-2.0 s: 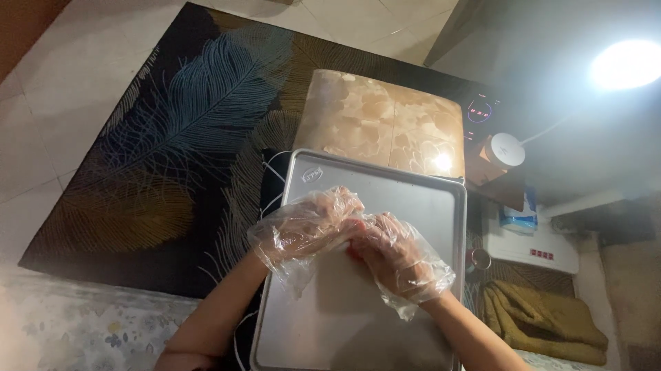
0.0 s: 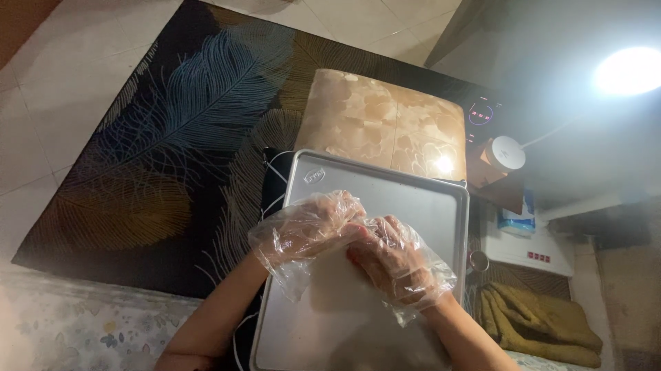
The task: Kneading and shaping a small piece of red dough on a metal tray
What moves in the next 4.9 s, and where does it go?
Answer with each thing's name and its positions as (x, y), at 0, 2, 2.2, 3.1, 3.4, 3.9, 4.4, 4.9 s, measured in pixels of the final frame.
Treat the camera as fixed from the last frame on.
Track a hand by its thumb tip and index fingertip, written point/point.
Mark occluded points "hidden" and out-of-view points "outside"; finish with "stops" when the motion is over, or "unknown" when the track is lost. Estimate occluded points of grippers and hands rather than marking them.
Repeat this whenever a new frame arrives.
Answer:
left hand: (366, 235)/(347, 232) (337, 214)/(352, 224) (364, 228)/(349, 230) stops
right hand: (357, 248)/(349, 238) (360, 276)/(350, 240) (361, 266)/(347, 236) (362, 246)/(345, 235) (372, 280)/(354, 230) (371, 260)/(352, 229) (379, 269)/(359, 234) (374, 261)/(348, 233)

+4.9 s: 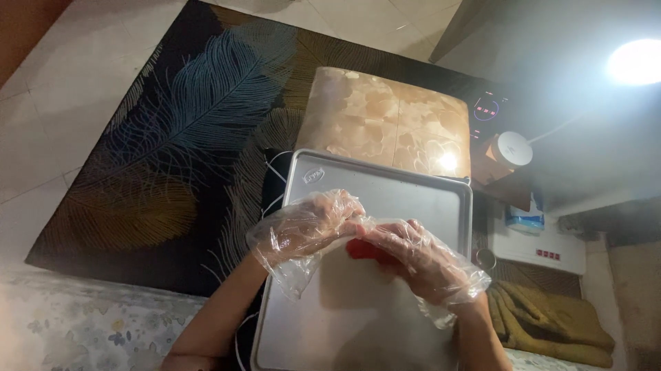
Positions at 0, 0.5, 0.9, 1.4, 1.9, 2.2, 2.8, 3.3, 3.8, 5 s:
small piece of red dough: (365, 249) (363, 247) (358, 248) (359, 245) (356, 244) (376, 243) (386, 239) (376, 246) (363, 234) (369, 230)
left hand: (362, 229)/(356, 220) (362, 231)/(355, 223) (361, 229)/(346, 229) (362, 229)/(347, 229) (360, 228)/(344, 230) (356, 229)/(358, 209) (378, 245)/(373, 223) (359, 228)/(369, 228) (339, 224)/(345, 217) (359, 231)/(361, 215)
right hand: (375, 259)/(348, 232) (369, 260)/(359, 236) (369, 257)/(352, 242) (355, 254)/(349, 231) (378, 251)/(356, 238) (377, 262)/(383, 212) (395, 266)/(382, 218) (382, 268)/(373, 227) (383, 246)/(374, 233) (366, 242)/(369, 222)

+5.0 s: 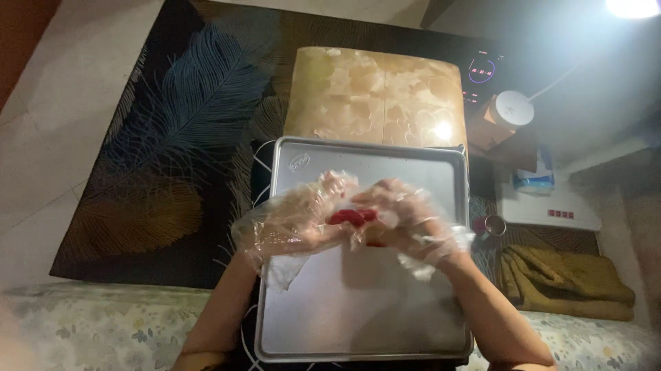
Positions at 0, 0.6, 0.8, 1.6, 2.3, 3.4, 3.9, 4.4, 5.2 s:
small piece of red dough: (353, 217) (368, 225) (357, 230) (343, 228) (354, 226) (349, 220) (349, 217) (348, 220) (345, 221)
left hand: (341, 220)/(344, 203) (332, 217)/(332, 176) (339, 213)/(335, 178) (341, 205)/(320, 211) (348, 211)/(344, 195) (344, 227)/(337, 215) (350, 221)/(337, 224) (342, 224)/(337, 228) (349, 232)/(331, 226)
right hand: (351, 229)/(353, 209) (352, 226)/(348, 226) (349, 225)/(343, 210) (354, 235)/(343, 221) (369, 232)/(364, 213) (364, 231)/(359, 220) (370, 225)/(365, 217) (348, 248)/(343, 199) (344, 243)/(338, 213)

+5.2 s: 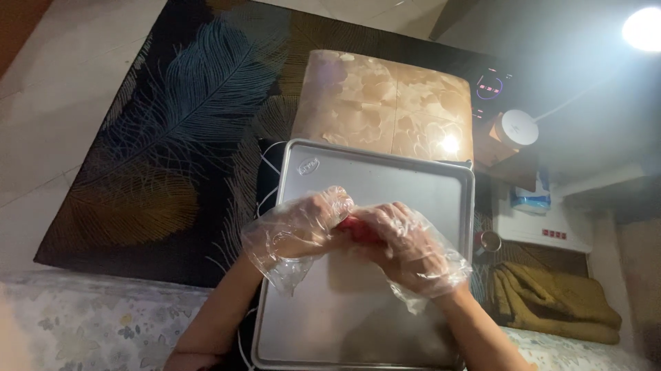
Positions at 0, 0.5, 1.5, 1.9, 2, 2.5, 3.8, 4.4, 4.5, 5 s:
small piece of red dough: (357, 228) (359, 228) (361, 228) (362, 226) (362, 225) (360, 226) (368, 226) stops
left hand: (361, 239)/(342, 231) (354, 233)/(339, 231) (352, 229)/(341, 225) (360, 228)/(338, 225) (358, 230)/(339, 225) (342, 225)/(334, 229) (345, 234)/(343, 224) (354, 241)/(333, 232) stops
right hand: (355, 250)/(351, 219) (356, 249)/(355, 213) (360, 256)/(359, 216) (364, 236)/(373, 227) (365, 238)/(375, 228) (357, 240)/(374, 225) (369, 244)/(380, 227) stops

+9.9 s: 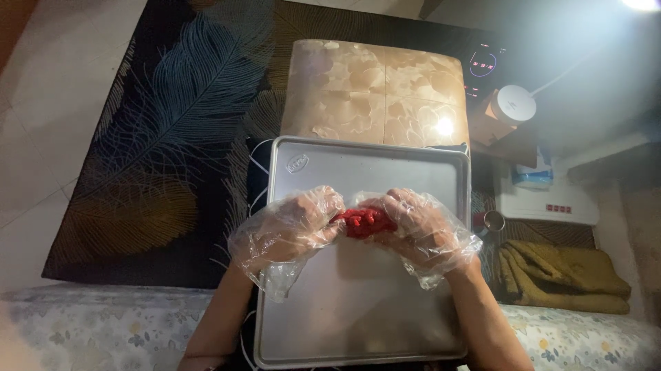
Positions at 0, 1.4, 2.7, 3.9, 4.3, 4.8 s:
small piece of red dough: (366, 222) (358, 223) (363, 223) (348, 222) (339, 225) (353, 231)
left hand: (346, 224)/(334, 219) (333, 224)/(333, 228) (353, 244)/(348, 213) (353, 245)/(350, 218) (344, 259)/(331, 196) (335, 252)/(338, 194)
right hand: (366, 244)/(373, 215) (372, 238)/(379, 225) (375, 250)/(366, 195) (381, 224)/(380, 228) (327, 243)/(330, 218) (334, 243)/(334, 230)

